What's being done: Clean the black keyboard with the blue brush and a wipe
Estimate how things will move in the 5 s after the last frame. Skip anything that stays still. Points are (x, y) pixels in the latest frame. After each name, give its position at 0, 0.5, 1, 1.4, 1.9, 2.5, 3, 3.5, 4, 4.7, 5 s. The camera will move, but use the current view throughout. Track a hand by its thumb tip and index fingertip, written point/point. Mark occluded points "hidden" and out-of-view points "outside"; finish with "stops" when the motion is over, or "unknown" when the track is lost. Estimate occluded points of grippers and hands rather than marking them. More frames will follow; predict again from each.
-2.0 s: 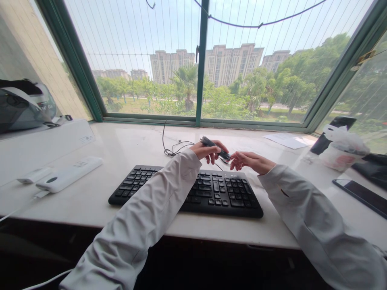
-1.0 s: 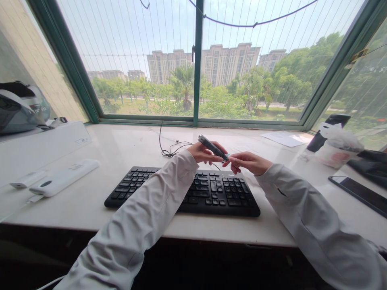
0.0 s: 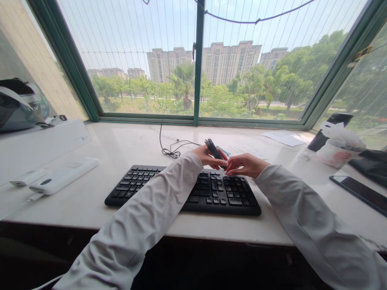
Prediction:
bundled black keyboard cable: (215, 153) (219, 151) (221, 150) (223, 150) (226, 150) (226, 151) (229, 150) (227, 150) (228, 153) (229, 154) (223, 151)
left hand: (230, 167)/(228, 161) (233, 165)/(229, 160) (235, 161)/(228, 158) (236, 166)/(228, 162) (233, 164)/(229, 163) (237, 165)/(230, 164) (236, 166)/(231, 162) (236, 164)/(230, 160) (237, 166)/(230, 163) (234, 162)/(231, 163) (229, 157)/(225, 160)
right hand: (227, 176)/(224, 172) (229, 174)/(229, 171) (227, 175)/(228, 173) (228, 176)/(226, 171) (229, 175)/(227, 172) (228, 177)/(226, 176) (228, 177)/(223, 173) (227, 175)/(225, 175) (225, 178)/(228, 176) (237, 143)/(235, 154) (240, 140)/(235, 152)

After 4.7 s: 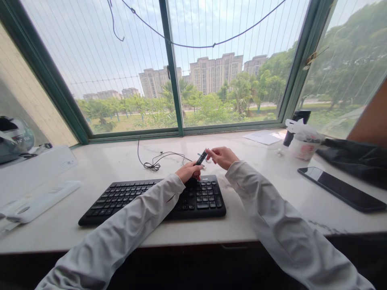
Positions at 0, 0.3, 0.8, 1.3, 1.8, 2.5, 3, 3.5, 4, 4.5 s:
bundled black keyboard cable: (200, 161) (194, 159) (188, 156) (193, 158) (195, 158) (198, 158) (199, 158) (196, 160) (193, 162) (190, 162)
left hand: (204, 167)/(202, 168) (201, 164)/(197, 167) (198, 156)/(196, 164) (201, 159)/(199, 164) (202, 158)/(199, 165) (205, 164)/(203, 166) (204, 165)/(202, 166) unknown
right hand: (204, 150)/(207, 160) (205, 147)/(206, 158) (198, 161)/(203, 170) (197, 178)/(199, 179) (196, 179)/(203, 179) (196, 183)/(204, 181) (196, 182)/(202, 182) (198, 184)/(200, 180) (199, 155)/(202, 170) (197, 160)/(202, 175)

